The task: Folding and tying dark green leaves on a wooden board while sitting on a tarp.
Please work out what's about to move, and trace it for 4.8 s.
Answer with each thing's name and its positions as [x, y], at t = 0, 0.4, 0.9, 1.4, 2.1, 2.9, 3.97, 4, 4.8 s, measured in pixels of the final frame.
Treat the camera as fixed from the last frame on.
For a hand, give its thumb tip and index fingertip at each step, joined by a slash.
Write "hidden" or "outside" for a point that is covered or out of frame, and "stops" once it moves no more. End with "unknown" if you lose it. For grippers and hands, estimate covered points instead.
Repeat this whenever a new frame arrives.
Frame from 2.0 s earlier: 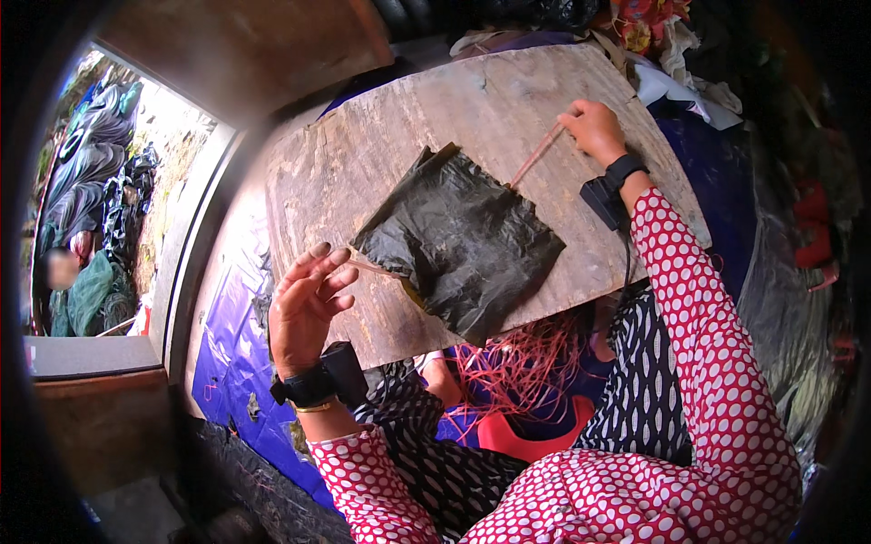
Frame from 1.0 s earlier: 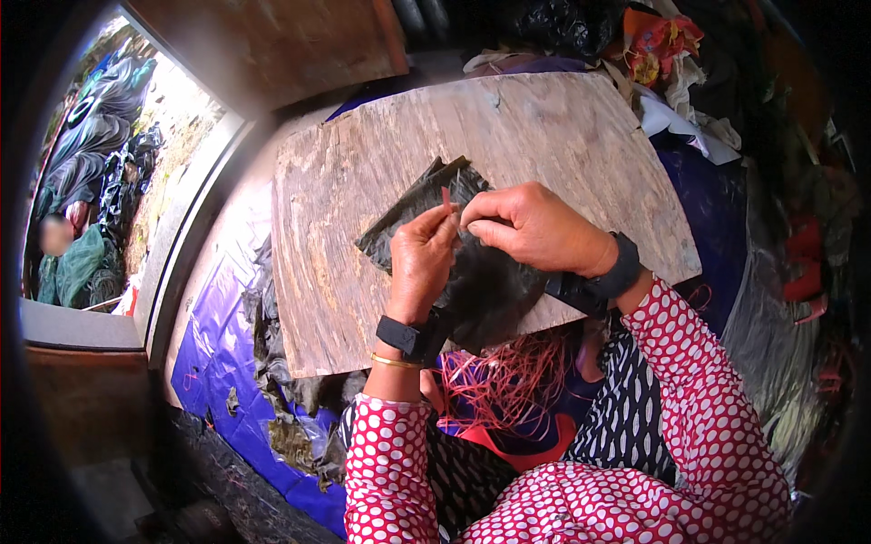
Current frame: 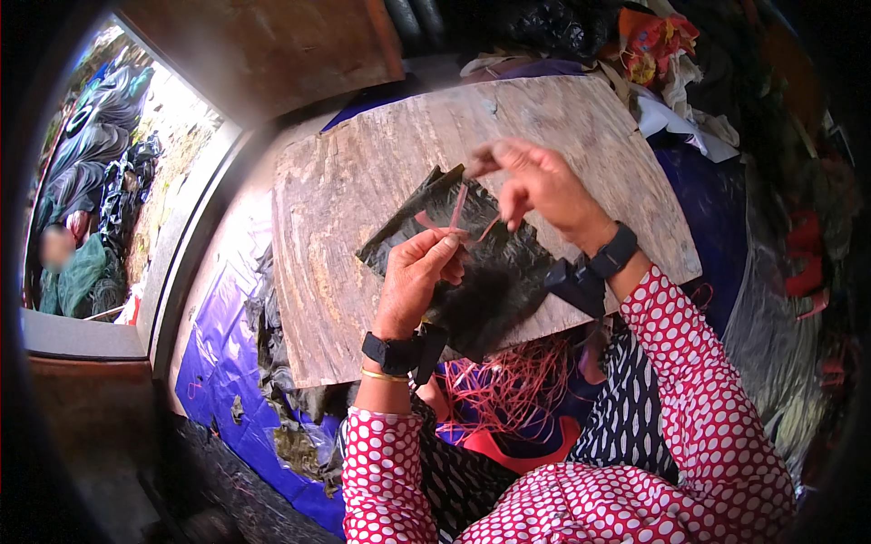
pink tying string: [456, 224] [451, 229] [448, 244] [460, 232] [455, 242] [459, 239] [440, 241] [439, 242] [453, 261]
left hand: [452, 238]/[468, 240] [454, 236]/[465, 236] [421, 225]/[435, 226] [432, 234]/[442, 229] [453, 261]/[461, 248] [457, 274]/[462, 266] [457, 255]/[452, 247] [457, 254]/[452, 246] [445, 251]/[454, 241]
right hand: [498, 148]/[476, 154] [462, 216]/[454, 213] [468, 250]/[467, 247] [485, 212]/[482, 207] [460, 231]/[459, 235] [468, 218]/[467, 213] [458, 249]/[453, 244] [458, 254]/[452, 249] [461, 246]/[447, 245]

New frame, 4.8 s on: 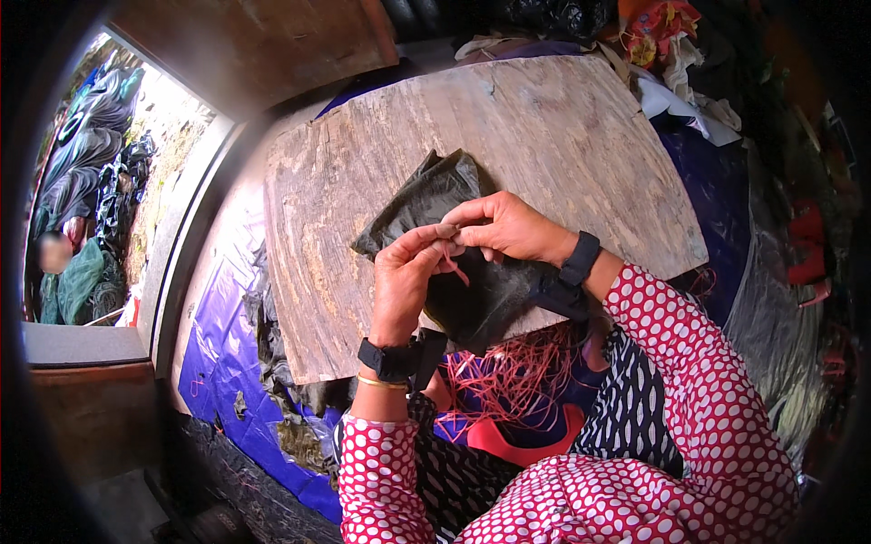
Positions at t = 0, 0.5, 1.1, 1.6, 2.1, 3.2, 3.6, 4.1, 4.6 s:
folded dark green leaf bundle: [465, 258] [465, 258] [465, 258] [465, 258] [465, 258] [465, 258] [465, 258] [455, 258] [447, 254]
left hand: [442, 240]/[451, 229] [428, 238]/[440, 232] [445, 244]/[438, 237] [436, 243]/[433, 245] [435, 243]/[439, 236] [422, 279]/[416, 263] [404, 287]/[398, 263] [365, 286]/[360, 280] [375, 229]/[365, 223]
right hand: [458, 234]/[444, 233] [459, 236]/[449, 235] [458, 242]/[451, 237] [453, 242]/[451, 240] [455, 242]/[451, 239] [490, 221]/[483, 216] [525, 181]/[515, 168] [514, 218]/[510, 207] [502, 286]/[500, 272]

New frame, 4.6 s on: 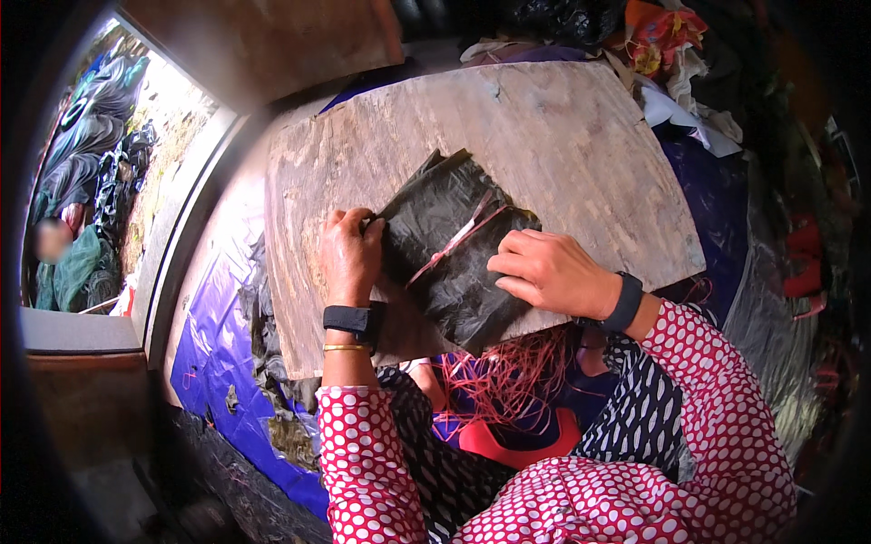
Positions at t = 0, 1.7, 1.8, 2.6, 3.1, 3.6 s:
folded dark green leaf bundle: [456, 249] [446, 269] [423, 223] [302, 448] [345, 458] [345, 458]
pink tying string: [444, 253] [437, 246] [421, 280] [359, 422] [346, 455] hidden
left hand: [378, 223]/[369, 216] [468, 268]/[469, 262] [430, 239]/[397, 227] [290, 457]/[286, 448] [362, 473]/[368, 470] [335, 390]/[332, 387]
right hand: [508, 285]/[506, 271] [534, 327]/[530, 312] [557, 324]/[553, 306] [558, 335]/[553, 330] [555, 340]/[551, 340] [563, 352]/[564, 347]

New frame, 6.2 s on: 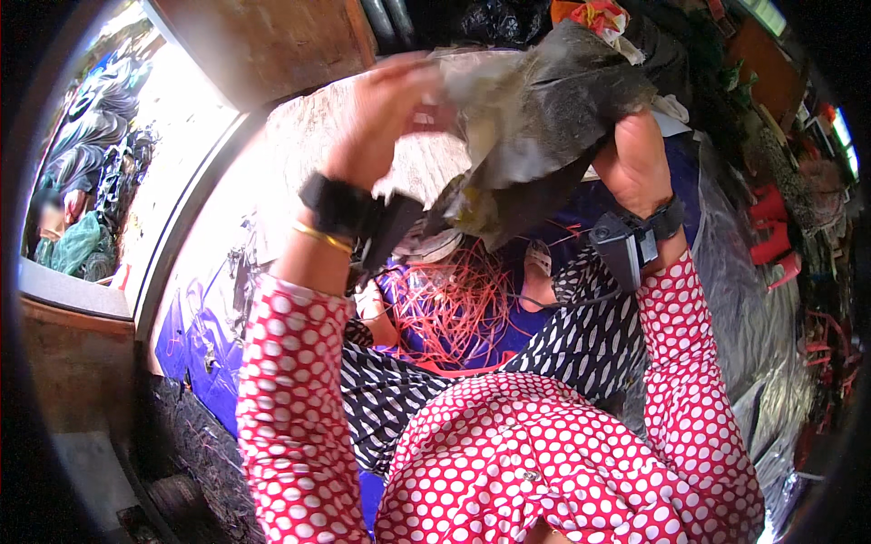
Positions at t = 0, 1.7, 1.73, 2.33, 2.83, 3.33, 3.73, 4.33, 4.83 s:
long dark green leaf: [544, 116] [433, 157] [433, 156] [427, 171] [429, 163] [427, 164] [429, 162] stops
left hand: [434, 88]/[442, 75] [423, 252]/[426, 241] [420, 250]/[424, 241] [439, 279]/[428, 287] [446, 275]/[441, 277] [428, 281]/[418, 277] [428, 287]/[416, 271] [440, 294]/[432, 278] [441, 274]/[426, 260]
right hand: [602, 78]/[580, 62] [489, 274]/[493, 292] [485, 274]/[486, 291] [485, 270]/[480, 275] [496, 263]/[490, 266] [475, 274]/[472, 275] [475, 280]/[475, 279] [481, 268]/[472, 266] [470, 260]/[467, 265]

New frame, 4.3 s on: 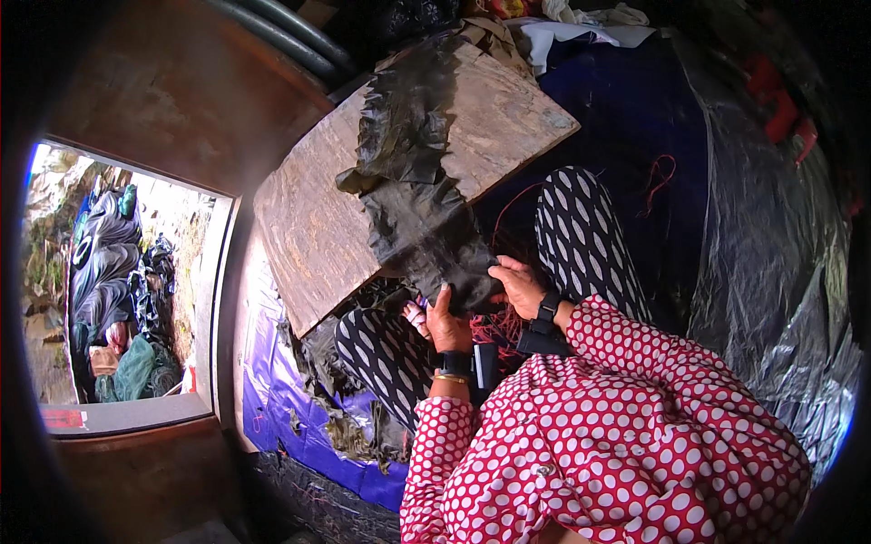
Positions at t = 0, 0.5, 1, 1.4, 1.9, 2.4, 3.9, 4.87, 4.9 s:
left hand: [465, 303]/[451, 293] [456, 288]/[439, 280] [438, 288]/[433, 278] [446, 291]/[437, 290] [450, 297]/[438, 288] [441, 286]/[431, 283] [445, 288]/[438, 281] [450, 294]/[443, 285] [452, 295]/[444, 285]
right hand: [491, 267]/[484, 267] [478, 264]/[479, 268] [481, 255]/[474, 253] [485, 263]/[480, 261] [487, 257]/[480, 256] [491, 262]/[488, 252] stops

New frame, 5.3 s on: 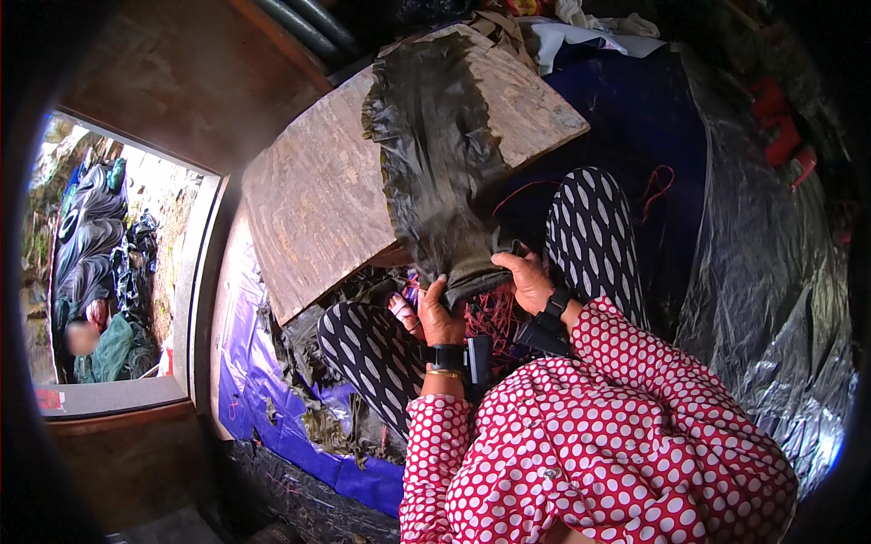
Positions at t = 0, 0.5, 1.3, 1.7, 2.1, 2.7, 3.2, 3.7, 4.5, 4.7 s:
long dark green leaf: [435, 166] [440, 169] [440, 170] [440, 173] [440, 174] [439, 178] [444, 178] [443, 183] stops
right hand: [495, 258]/[494, 246] [494, 251]/[488, 248] [499, 250]/[495, 244] [502, 243]/[497, 237] [505, 251]/[500, 246] [505, 255]/[498, 248] [500, 248]/[492, 248] [502, 237]/[491, 237] [503, 243]/[501, 237] [501, 250]/[499, 242]

